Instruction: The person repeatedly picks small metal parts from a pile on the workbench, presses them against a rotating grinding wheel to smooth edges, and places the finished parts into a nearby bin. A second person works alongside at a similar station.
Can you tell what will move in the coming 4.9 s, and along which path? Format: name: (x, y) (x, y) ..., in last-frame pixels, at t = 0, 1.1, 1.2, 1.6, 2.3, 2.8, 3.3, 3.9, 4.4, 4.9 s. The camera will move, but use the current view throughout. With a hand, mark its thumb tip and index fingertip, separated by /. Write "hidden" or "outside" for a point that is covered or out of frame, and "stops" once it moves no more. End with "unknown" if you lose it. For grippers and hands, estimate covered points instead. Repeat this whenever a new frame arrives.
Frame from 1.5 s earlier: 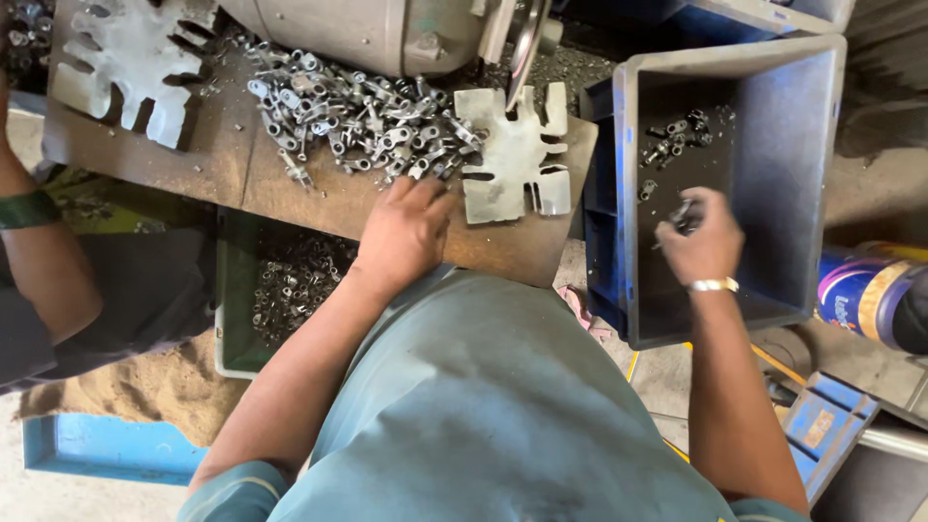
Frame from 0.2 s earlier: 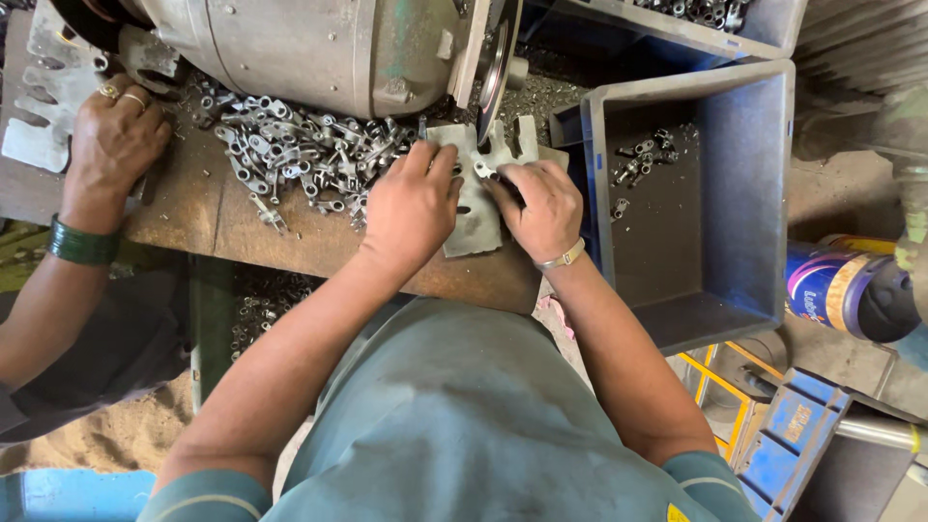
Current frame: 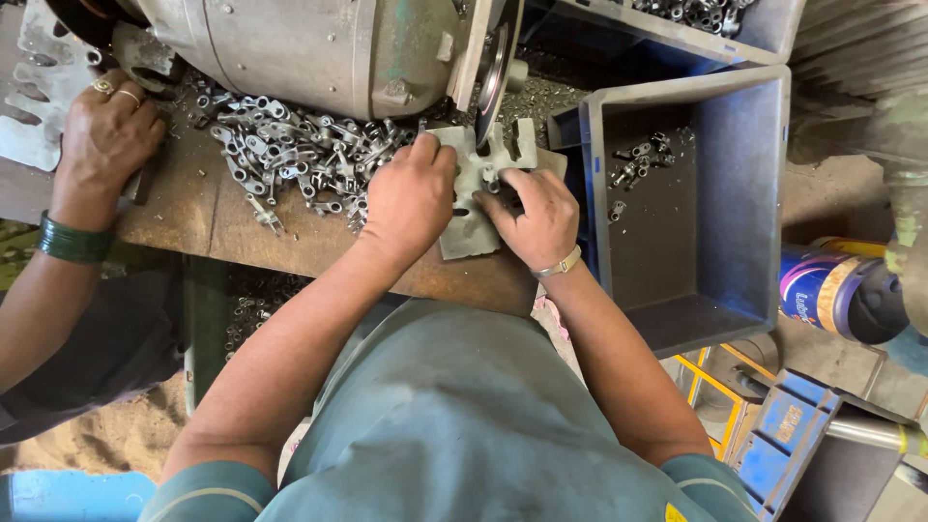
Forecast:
small metal rocker arm: (489, 177) (605, 36) (620, 18) hidden hidden hidden hidden hidden hidden hidden
small metal rocker arm: hidden (409, 253) (416, 251) (464, 246) (479, 170) (478, 159) (592, 57) hidden hidden hidden
small metal rocker arm: hidden hidden hidden hidden hidden (436, 190) (442, 217) (486, 181) (481, 158) (485, 159)
left hand: (451, 173)/(447, 159) (408, 247)/(405, 237) (427, 246)/(423, 243) (462, 232)/(460, 235) (422, 218)/(405, 196) (420, 211)/(408, 197) (429, 221)/(427, 210) (467, 219)/(459, 202) (458, 264)/(456, 250) (450, 254)/(447, 240)
right hand: (480, 190)/(503, 175) (554, 154)/(573, 145) (601, 123)/(621, 110) (465, 255)/(475, 233) (470, 186)/(498, 174) (475, 173)/(501, 168) (585, 145)/(606, 143) (480, 195)/(498, 186) (471, 170)/(500, 164) (473, 169)/(506, 165)

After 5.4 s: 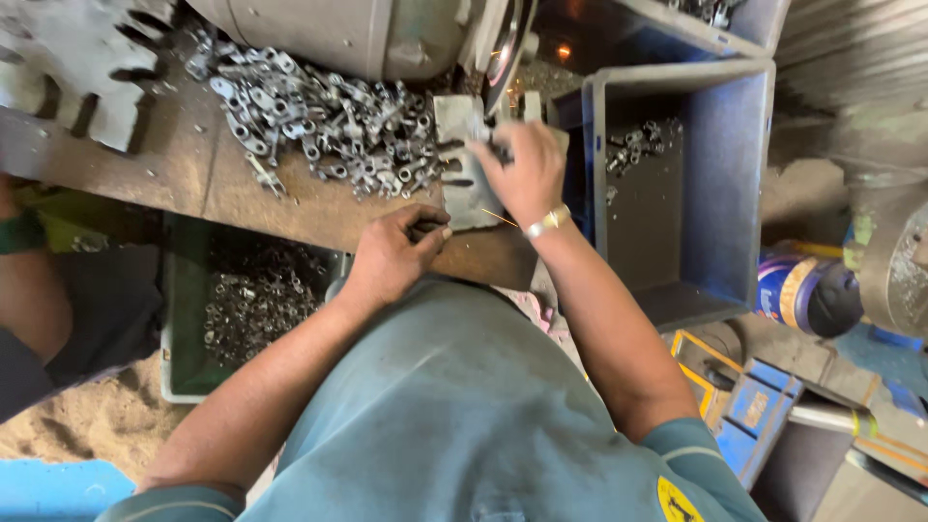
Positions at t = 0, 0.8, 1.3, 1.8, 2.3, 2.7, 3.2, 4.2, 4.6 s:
small metal rocker arm: (483, 136) (398, 228) hidden hidden hidden hidden hidden hidden hidden
small metal rocker arm: hidden hidden (434, 210) (484, 135) (430, 216) hidden hidden hidden hidden
small metal rocker arm: hidden hidden hidden hidden hidden hidden (462, 175) (481, 124) (455, 192)
left hand: (445, 230)/(443, 217) (382, 189)/(410, 200) (418, 188)/(442, 196) (449, 210)/(447, 203) (423, 176)/(430, 174) (400, 118)/(388, 103) (447, 169)/(455, 156) (448, 230)/(447, 221) (447, 210)/(440, 199)
right hand: (467, 141)/(496, 137) (457, 246)/(464, 243) (439, 224)/(451, 202) (474, 150)/(502, 142) (450, 223)/(466, 204) (465, 216)/(477, 208) (468, 203)/(487, 171) (467, 131)/(499, 128) (468, 200)/(479, 191)

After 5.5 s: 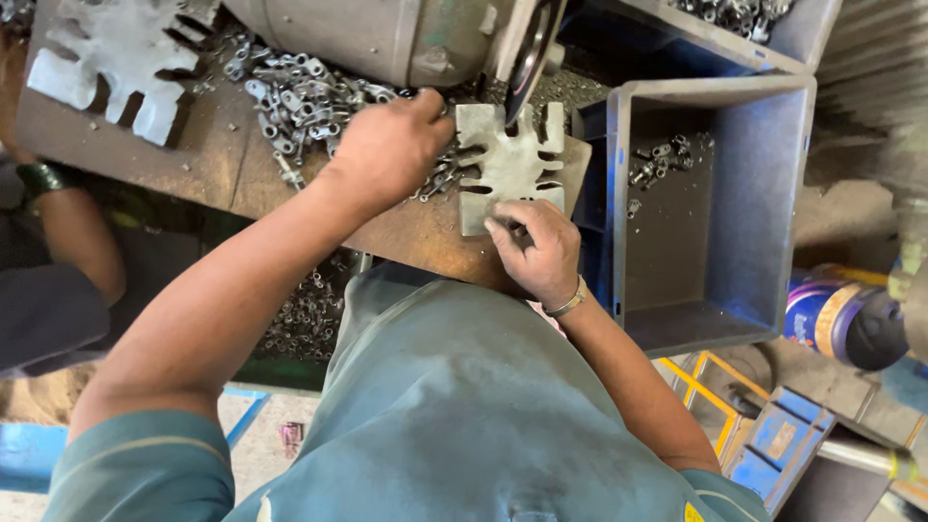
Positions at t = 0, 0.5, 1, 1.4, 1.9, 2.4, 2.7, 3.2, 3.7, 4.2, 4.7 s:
small metal rocker arm: hidden (496, 181) (506, 140) (502, 144) (415, 223) hidden hidden hidden hidden hidden hidden
small metal rocker arm: hidden hidden hidden hidden hidden hidden (496, 178) (507, 135) (530, 144) (465, 192) (410, 233)
left hand: (426, 140)/(432, 137) (491, 168)/(479, 179) (471, 232)/(467, 230) (467, 228)/(463, 230) (435, 178)/(431, 194) (467, 167)/(462, 152) (493, 168)/(487, 168) (471, 208)/(466, 195) (482, 189)/(486, 173) (483, 200)/(491, 177) (402, 193)/(416, 198)
right hand: (487, 219)/(501, 207) (495, 188)/(514, 172) (496, 154)/(524, 151) (487, 165)/(513, 161) (495, 214)/(510, 201) (499, 198)/(523, 175) (493, 193)/(516, 176) (494, 142)/(524, 135) (477, 168)/(496, 141) (475, 247)/(477, 233) (509, 245)/(527, 235)

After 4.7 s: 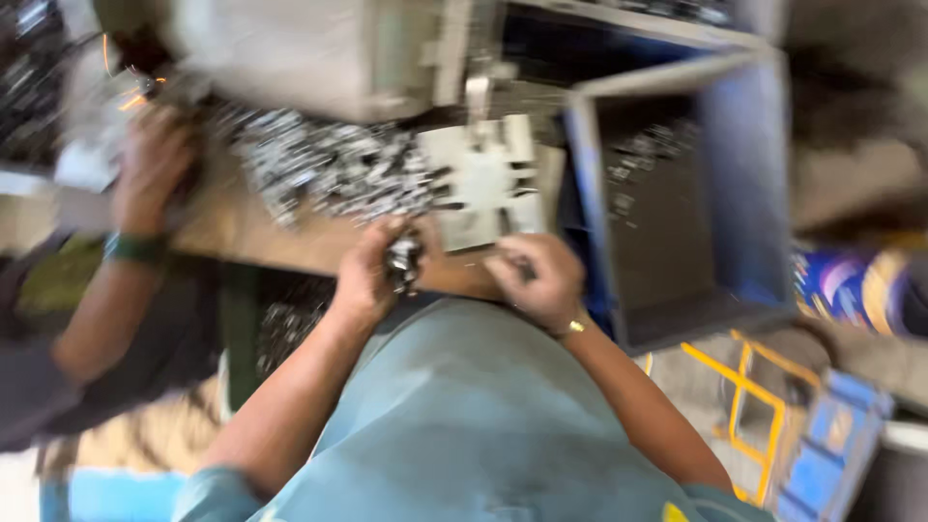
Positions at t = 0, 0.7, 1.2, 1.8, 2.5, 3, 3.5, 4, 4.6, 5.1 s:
small metal rocker arm: hidden (378, 228) (467, 220) (477, 158) (389, 256) hidden hidden hidden hidden hidden
small metal rocker arm: hidden hidden hidden hidden hidden (412, 215) (479, 177) (475, 156) (480, 226) (575, 164)
left hand: (390, 222)/(406, 225) (399, 229)/(385, 219) (461, 211)/(456, 216) (440, 242)/(442, 244) (372, 248)/(379, 234) (400, 220)/(405, 219) (469, 214)/(463, 216) (450, 235)/(454, 239) (482, 237)/(481, 218) (577, 117)/(559, 152)
right hand: (492, 256)/(507, 244) (462, 257)/(470, 241) (463, 228)/(480, 211) (469, 168)/(493, 164) (422, 201)/(409, 183) (430, 217)/(433, 204) (472, 189)/(494, 177) (466, 167)/(492, 165) (499, 248)/(496, 238) (579, 258)/(595, 254)

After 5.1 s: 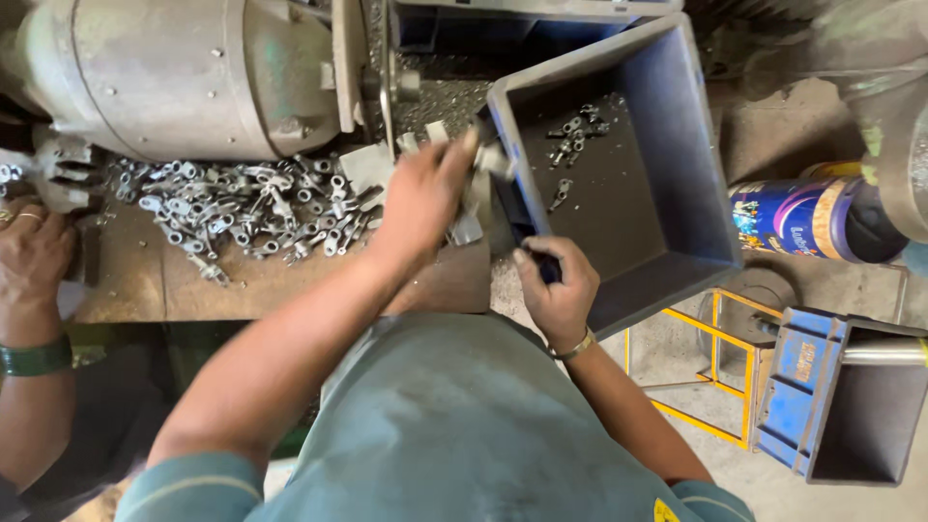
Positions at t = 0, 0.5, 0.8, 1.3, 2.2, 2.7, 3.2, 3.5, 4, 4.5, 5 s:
small metal rocker arm: hidden hidden hidden (347, 237) (416, 177) (405, 167) (425, 207) hidden hidden hidden hidden
small metal rocker arm: hidden hidden hidden hidden (357, 237) (357, 237) (351, 237) (394, 258) (412, 176) (397, 158) hidden
left hand: (484, 113)/(476, 149) (522, 94)/(504, 72) (338, 237)/(325, 226) (339, 254)/(336, 233) (328, 245)/(327, 216) (332, 250)/(334, 242) (345, 253)/(334, 230) (395, 266)/(391, 252) (395, 245)/(391, 229) (379, 278)/(372, 263) (370, 232)/(361, 222)
right hand: (519, 251)/(533, 244) (547, 270)/(556, 266) (499, 280)/(511, 279) (420, 271)/(419, 250) (409, 199)/(432, 177) (403, 180)/(429, 166) (418, 213)/(444, 197) (436, 201)/(441, 181) (402, 191)/(431, 177) (388, 173)/(410, 157) (479, 113)/(495, 98)

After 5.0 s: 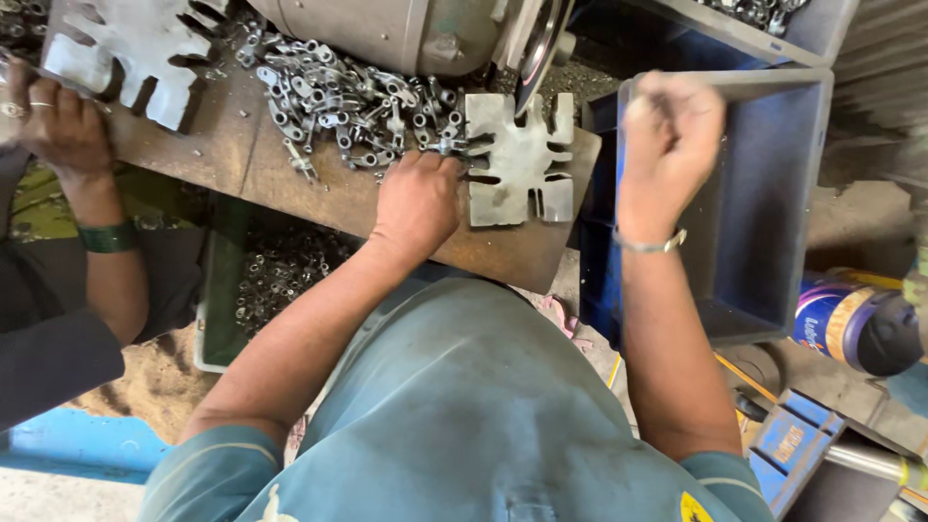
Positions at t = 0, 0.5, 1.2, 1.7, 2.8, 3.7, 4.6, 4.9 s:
small metal rocker arm: (468, 185) (487, 191) (515, 120) hidden hidden hidden hidden hidden
small metal rocker arm: (399, 171) (399, 171) (399, 171) (408, 173) (518, 125) hidden hidden hidden
small metal rocker arm: (300, 162) (300, 162) (300, 162) (300, 162) (300, 162) (301, 159) (521, 140) (522, 129)
left hand: (458, 181)/(453, 168) (481, 201)/(484, 182) (384, 193)/(374, 170) (393, 191)/(389, 175) (446, 223)/(444, 214) (324, 172)/(292, 152) (489, 215)/(487, 188) (479, 239)/(476, 222)
right hand: (635, 97)/(656, 88) (493, 204)/(508, 188) (507, 132)/(536, 128) (677, 86)/(700, 80) (510, 137)/(538, 137) (626, 118)/(648, 98) (516, 159)/(537, 151) (515, 143)/(542, 141)

